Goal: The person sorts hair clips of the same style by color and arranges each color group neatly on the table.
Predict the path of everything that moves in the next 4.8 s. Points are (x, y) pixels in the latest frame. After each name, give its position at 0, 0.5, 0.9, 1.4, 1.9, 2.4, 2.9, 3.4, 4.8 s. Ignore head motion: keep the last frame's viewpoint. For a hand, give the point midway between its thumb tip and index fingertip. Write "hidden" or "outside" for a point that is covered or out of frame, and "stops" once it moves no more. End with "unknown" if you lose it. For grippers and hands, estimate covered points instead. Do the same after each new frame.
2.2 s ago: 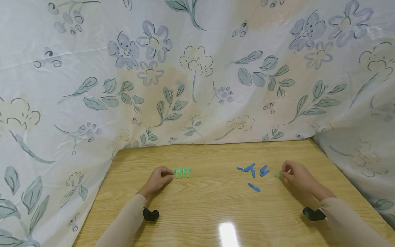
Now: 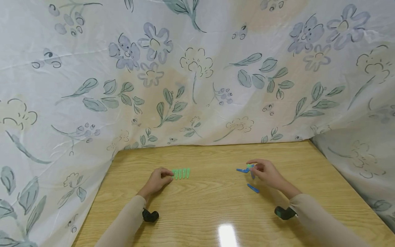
green hair clip: (249, 166) (244, 164) (236, 164) (228, 163) (221, 161) (209, 165) (198, 171) (194, 171) (192, 172)
right hand: (250, 167) (244, 165) (236, 163) (229, 161) (223, 158) (210, 164) (199, 169) (195, 170) (192, 171)

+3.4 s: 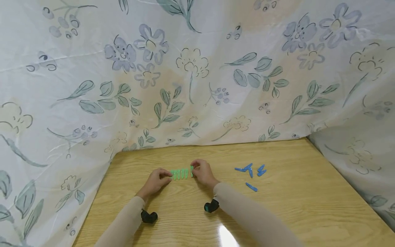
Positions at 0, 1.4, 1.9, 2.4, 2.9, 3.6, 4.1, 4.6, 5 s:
left hand: (172, 178) (172, 178) (172, 178) (173, 177) (172, 177) (172, 177) (170, 175) (167, 169) (167, 166)

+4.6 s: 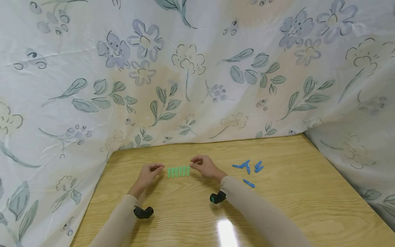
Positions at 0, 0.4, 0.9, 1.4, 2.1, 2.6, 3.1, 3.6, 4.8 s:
left hand: (164, 168) (165, 165) (172, 167) (180, 171) (199, 175) (214, 178) (232, 182) (243, 182) (248, 183)
right hand: (192, 163) (194, 163) (201, 164) (209, 165) (224, 164) (236, 162) (248, 162) (258, 161) (261, 165)

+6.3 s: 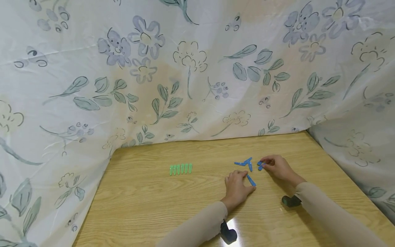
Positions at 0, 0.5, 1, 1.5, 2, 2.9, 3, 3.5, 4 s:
blue hair clip: (251, 181) (251, 183) (248, 182) (224, 182) (188, 183) (168, 184) stops
left hand: (254, 180) (255, 184) (253, 183) (228, 183) (191, 184) (171, 184) stops

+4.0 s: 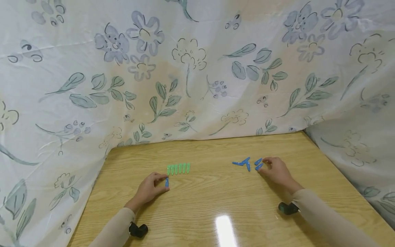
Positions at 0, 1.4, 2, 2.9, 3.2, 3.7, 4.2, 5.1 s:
blue hair clip: (259, 167) (261, 165) (248, 162) (213, 174) (203, 173) (186, 180) (174, 184) (172, 184)
right hand: (262, 166) (263, 165) (248, 163) (213, 174) (203, 175) (187, 181) (174, 185) (170, 184)

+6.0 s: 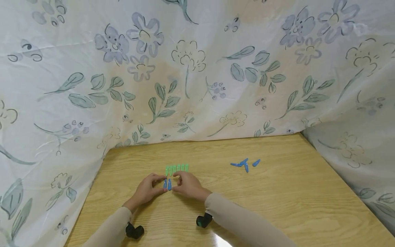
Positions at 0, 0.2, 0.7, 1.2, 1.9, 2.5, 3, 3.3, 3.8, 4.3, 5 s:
blue hair clip: (256, 163) (256, 163) (256, 163) (256, 163) (256, 163) (256, 163) (256, 163) (255, 162) (251, 158) (228, 165) (201, 177)
right hand: (173, 183) (176, 183) (189, 180) (204, 179) (233, 172) (255, 165) (258, 164) (257, 164) (253, 159) (230, 166) (202, 178)

